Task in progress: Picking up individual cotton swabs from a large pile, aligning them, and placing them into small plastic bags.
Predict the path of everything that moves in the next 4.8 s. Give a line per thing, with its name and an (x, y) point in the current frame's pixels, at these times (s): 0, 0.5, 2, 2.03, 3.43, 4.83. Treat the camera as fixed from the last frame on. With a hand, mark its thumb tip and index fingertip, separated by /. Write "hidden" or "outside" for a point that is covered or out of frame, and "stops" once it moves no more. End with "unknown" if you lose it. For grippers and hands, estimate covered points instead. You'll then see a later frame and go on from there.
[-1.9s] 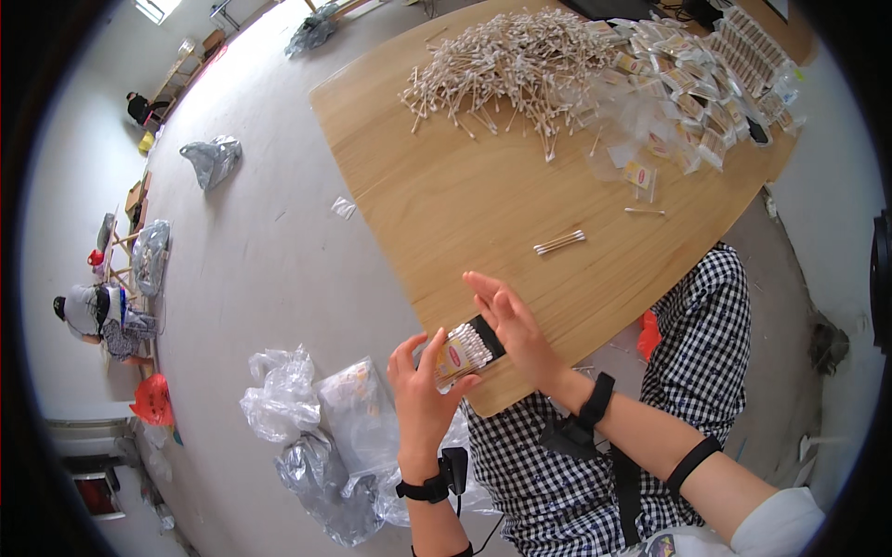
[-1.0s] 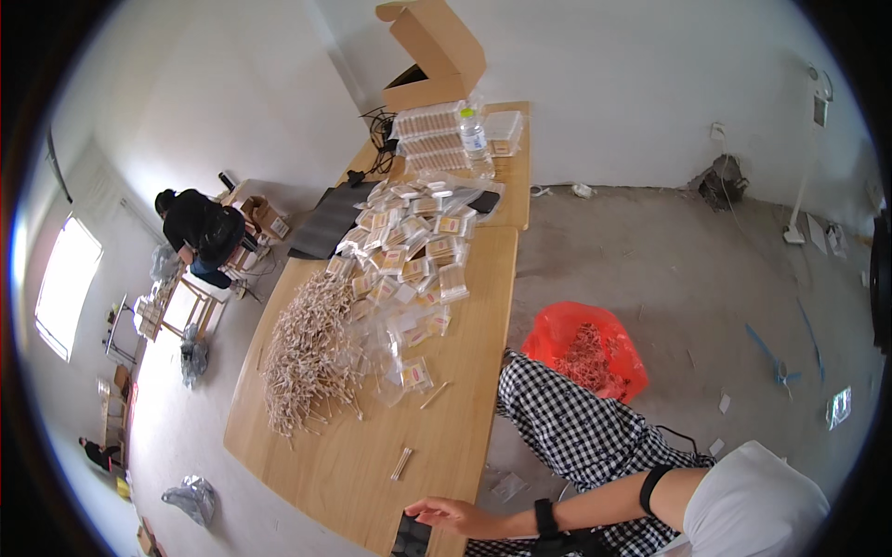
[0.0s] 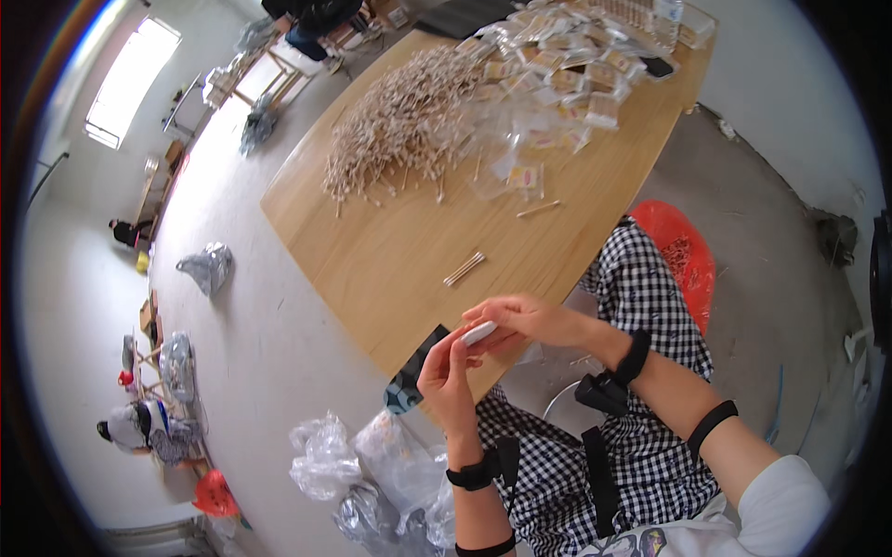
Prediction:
small plastic bag of cotton swabs: (478, 334) (482, 338) (478, 368) (477, 368) (447, 411) (401, 446)
left hand: (457, 341)/(463, 330) (456, 342)/(469, 333) (485, 405)/(472, 388) (485, 405)/(473, 390) (433, 425)/(429, 409) (370, 433)/(392, 432)
right hand: (487, 312)/(468, 323) (498, 317)/(478, 327) (499, 408)/(468, 360) (501, 408)/(469, 361) (473, 415)/(448, 397) (413, 441)/(410, 431)

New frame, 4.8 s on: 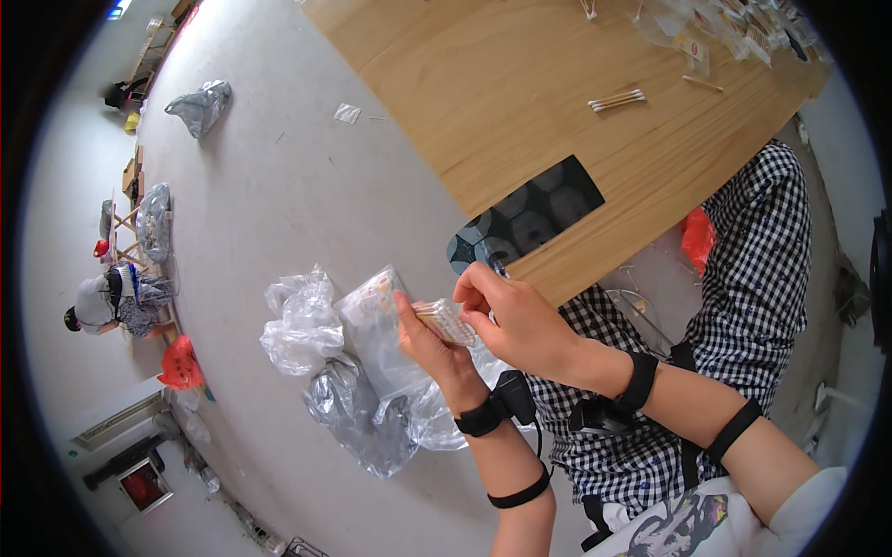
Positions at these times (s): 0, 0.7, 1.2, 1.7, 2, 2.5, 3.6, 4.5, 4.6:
small plastic bag of cotton swabs: (443, 322) (436, 299) (423, 291) (423, 281) (416, 284) (421, 280) (480, 244) (469, 254) (470, 253)
left hand: (393, 295)/(425, 298) (399, 282)/(424, 281) (391, 273)/(412, 273) (384, 265)/(406, 278) (372, 268)/(398, 283) (360, 266)/(396, 292) (422, 231)/(450, 254) (432, 242)/(449, 253) (433, 242)/(451, 255)
right hand: (470, 316)/(470, 299) (468, 293)/(463, 279) (524, 320)/(515, 300) (590, 327)/(583, 310) (600, 320)/(595, 303) (603, 318)/(599, 302) (608, 306)/(604, 288) (516, 289)/(495, 239) (509, 290)/(489, 236)

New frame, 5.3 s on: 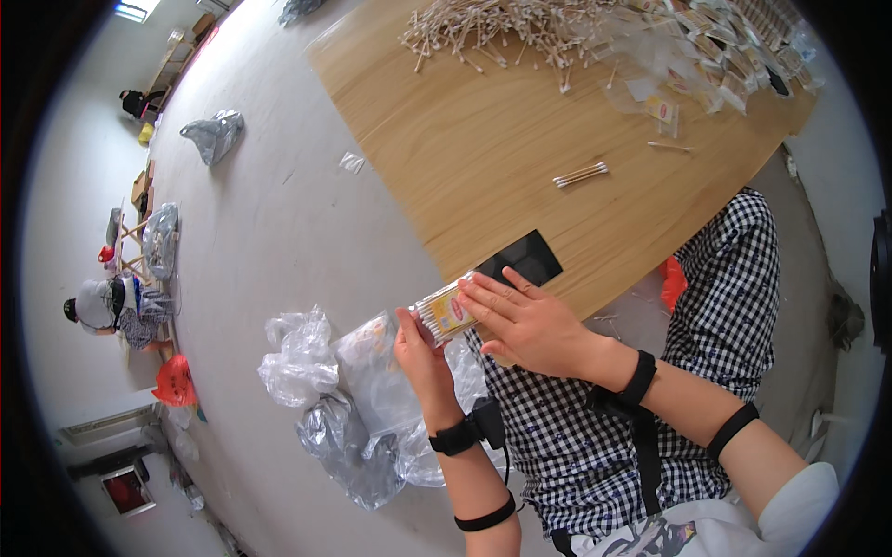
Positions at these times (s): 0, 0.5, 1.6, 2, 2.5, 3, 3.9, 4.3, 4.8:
small bunch of cotton swabs: (581, 174) (581, 176) (604, 210) (609, 210) (602, 211) (607, 208) (593, 196) (590, 193) (583, 212)
single cotton swab: (669, 146) (669, 146) (656, 107) hidden hidden hidden hidden hidden hidden
handful of cotton swabs: hidden hidden hidden hidden (542, 72) (574, 134) (578, 189) (584, 195) (602, 164)
left hand: (395, 313)/(424, 312) (421, 288)/(407, 276) (587, 234)/(589, 226) (599, 230)/(598, 224) (602, 231)/(600, 222) (605, 230)/(604, 216) (575, 232)/(558, 192) (564, 226)/(567, 211) (551, 244)/(556, 234)
right hand: (487, 351)/(468, 299) (592, 200)/(573, 169) (654, 123)/(649, 122) (625, 100)/(631, 93) (537, 67)/(560, 56) (594, 144)/(594, 132) (602, 214)/(577, 172) (603, 194)/(597, 186) (626, 163)/(622, 157)

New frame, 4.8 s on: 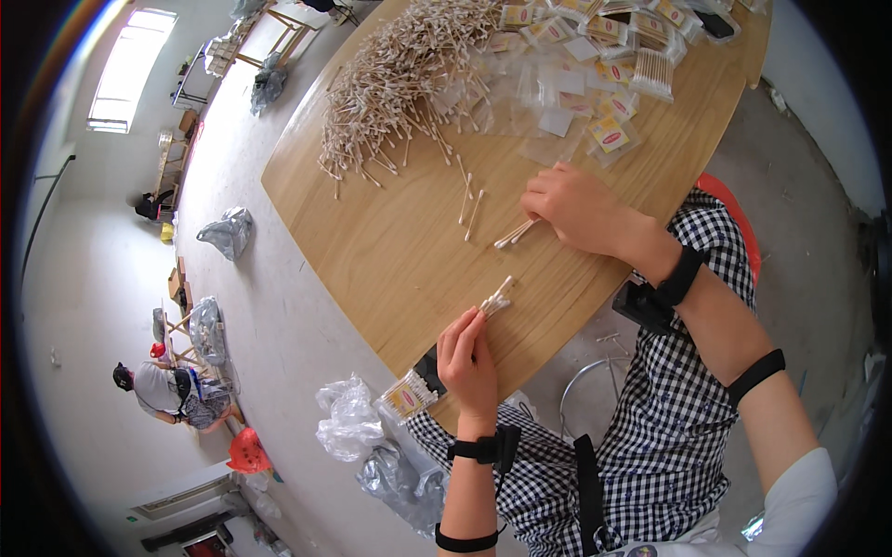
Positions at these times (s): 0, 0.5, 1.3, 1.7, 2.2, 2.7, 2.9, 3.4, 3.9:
left hand: (481, 327)/(483, 317) (533, 311)/(470, 288) (541, 302)/(464, 272) (569, 322)/(485, 291) (551, 309)/(473, 273) (553, 311)/(467, 277) (568, 341)/(485, 297) (482, 319)/(431, 291) (416, 354)/(410, 320)
right hand: (544, 221)/(538, 216) (523, 251)/(511, 245) (544, 245)/(534, 242) (545, 248)/(536, 243) (537, 258)/(530, 253) (536, 255)/(532, 252) (539, 256)/(534, 251) (530, 233)/(524, 216) (514, 243)/(498, 230)

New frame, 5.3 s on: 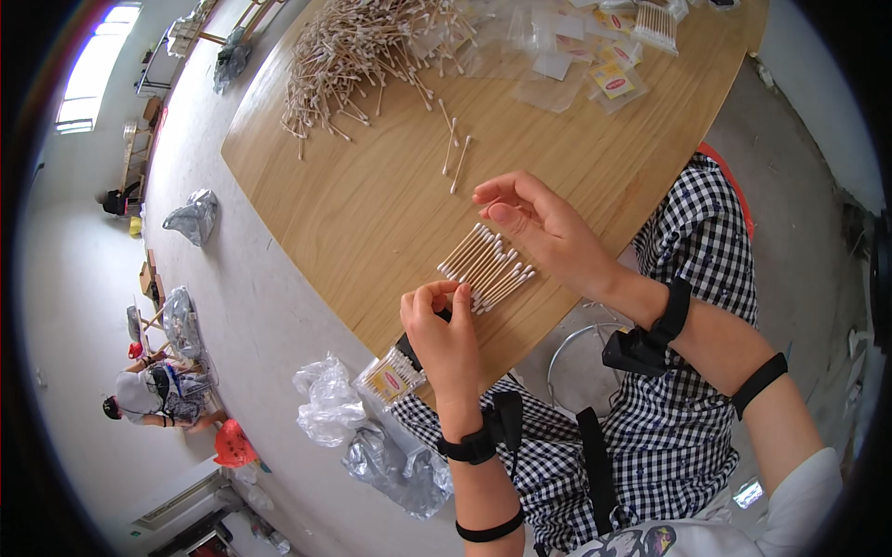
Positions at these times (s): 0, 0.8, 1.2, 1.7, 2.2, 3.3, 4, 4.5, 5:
small bunch of cotton swabs: (484, 269) (482, 267) (492, 264) (490, 273) (483, 274) (500, 264) stops
single cotton swab: hidden hidden hidden hidden hidden hidden (479, 225) (474, 217) (547, 164)
left hand: (463, 287)/(453, 292) (448, 289)/(437, 289) (507, 275)/(453, 232) (414, 314)/(394, 281) (417, 302)/(398, 264) (560, 279)/(466, 256) (566, 283)/(471, 256) unknown
right hand: (494, 208)/(483, 200) (489, 253)/(475, 247) (765, 167)/(760, 163) (520, 195)/(500, 174) (503, 204)/(467, 197) (534, 243)/(531, 233) (523, 254)/(518, 243) (520, 248)/(514, 237) (598, 192)/(593, 181)

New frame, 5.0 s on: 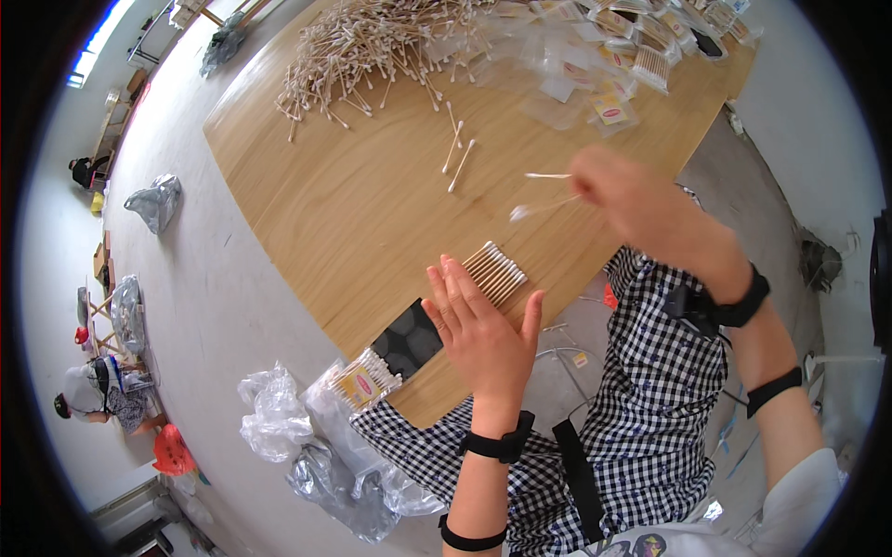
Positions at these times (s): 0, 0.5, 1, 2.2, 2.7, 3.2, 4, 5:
single cotton swab: (552, 175) (632, 231) (586, 358) hidden hidden hidden hidden hidden
frayed cotton swab: (544, 207) (620, 241) (664, 303) hidden hidden hidden hidden hidden
left hand: (538, 292)/(455, 262) (543, 329)/(498, 303) (605, 366)/(608, 361) (463, 304)/(404, 283) (477, 298)/(410, 267) (559, 306)/(463, 264) unknown
right hand: (596, 206)/(593, 195) (668, 259)/(668, 252) (693, 339)/(692, 327) (519, 229)/(507, 195) (525, 225)/(502, 211) (549, 267)/(533, 276) (540, 260)/(530, 269) (534, 254)/(518, 254)

